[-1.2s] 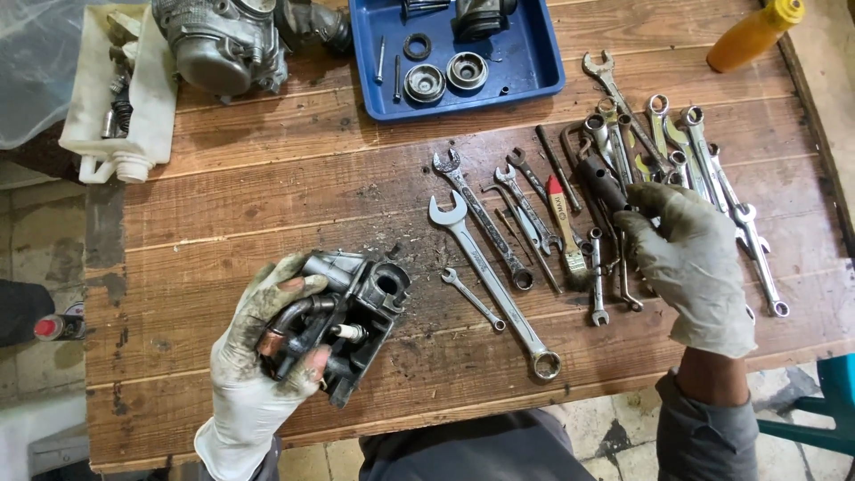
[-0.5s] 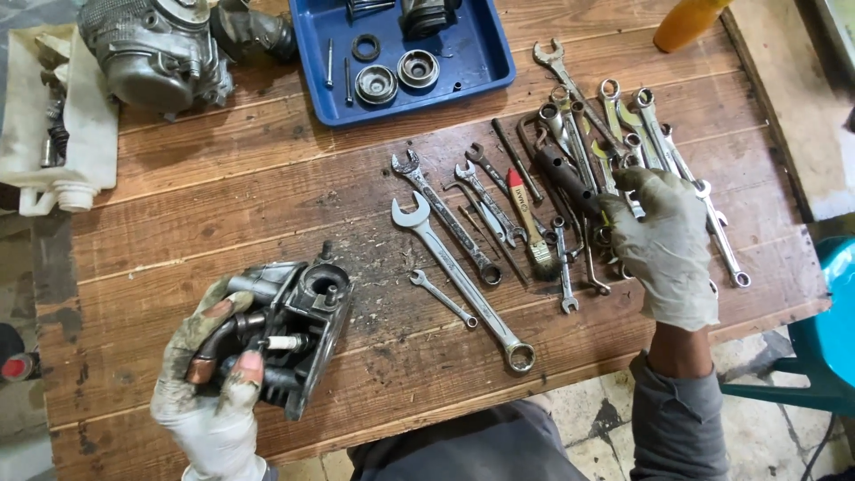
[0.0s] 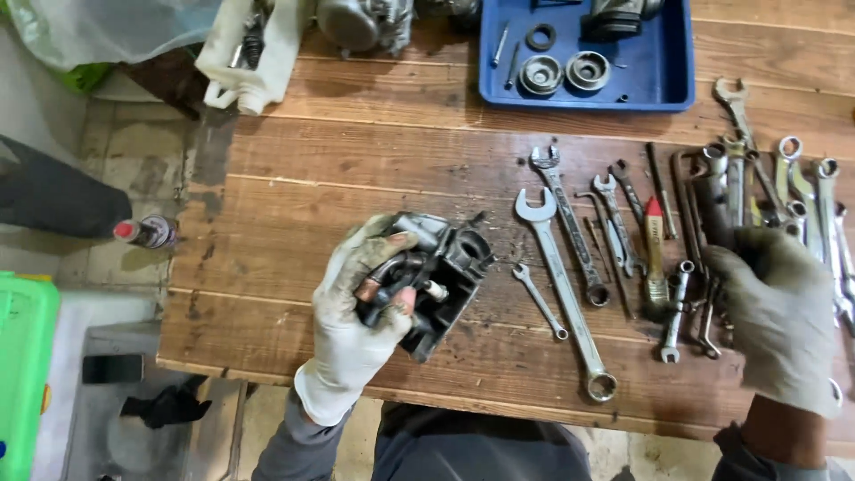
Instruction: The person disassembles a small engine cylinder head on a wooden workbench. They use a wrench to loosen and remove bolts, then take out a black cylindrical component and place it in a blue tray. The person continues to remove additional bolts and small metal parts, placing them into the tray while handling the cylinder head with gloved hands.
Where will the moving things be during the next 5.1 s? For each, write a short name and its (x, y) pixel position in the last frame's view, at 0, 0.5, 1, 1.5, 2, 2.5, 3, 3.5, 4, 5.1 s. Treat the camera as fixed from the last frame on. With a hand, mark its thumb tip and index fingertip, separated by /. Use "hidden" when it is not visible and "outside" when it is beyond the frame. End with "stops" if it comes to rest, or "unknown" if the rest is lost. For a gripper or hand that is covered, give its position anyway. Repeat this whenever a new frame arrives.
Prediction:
small engine cylinder head: (427, 281) (433, 286) (433, 285) (435, 289) (425, 288) (409, 289) (398, 293) (402, 299) (401, 301) (406, 319)
dark tubular socket wrench: (716, 220) (573, 247) (564, 249) (546, 260) (507, 262) (457, 247) hidden hidden hidden hidden
left hand: (414, 286)/(405, 242) (417, 289)/(407, 245) (419, 291)/(403, 243) (419, 294)/(403, 246) (411, 287)/(399, 245) (409, 290)/(399, 247) (392, 288)/(394, 248) (393, 295)/(399, 246) (402, 290)/(392, 247) (400, 290)/(394, 246)
right hand: (711, 250)/(721, 237) (591, 263)/(590, 187) (525, 281)/(623, 175) (512, 277)/(538, 232) (537, 294)/(525, 233) (433, 274)/(425, 231) (395, 305)/(389, 237) (407, 282)/(426, 302) (415, 285)/(354, 231) (401, 305)/(341, 311)

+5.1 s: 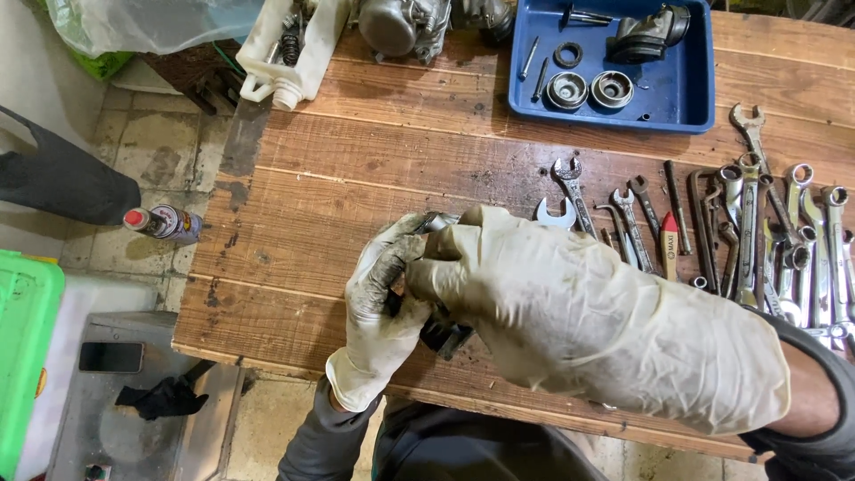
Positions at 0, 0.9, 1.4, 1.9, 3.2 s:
small engine cylinder head: (436, 310) (424, 297) (426, 306) (429, 305) (430, 280)
right hand: (441, 292)/(384, 293) (430, 296)/(409, 253) (462, 289)/(424, 247) (462, 288)/(412, 255) (442, 308)/(424, 258)

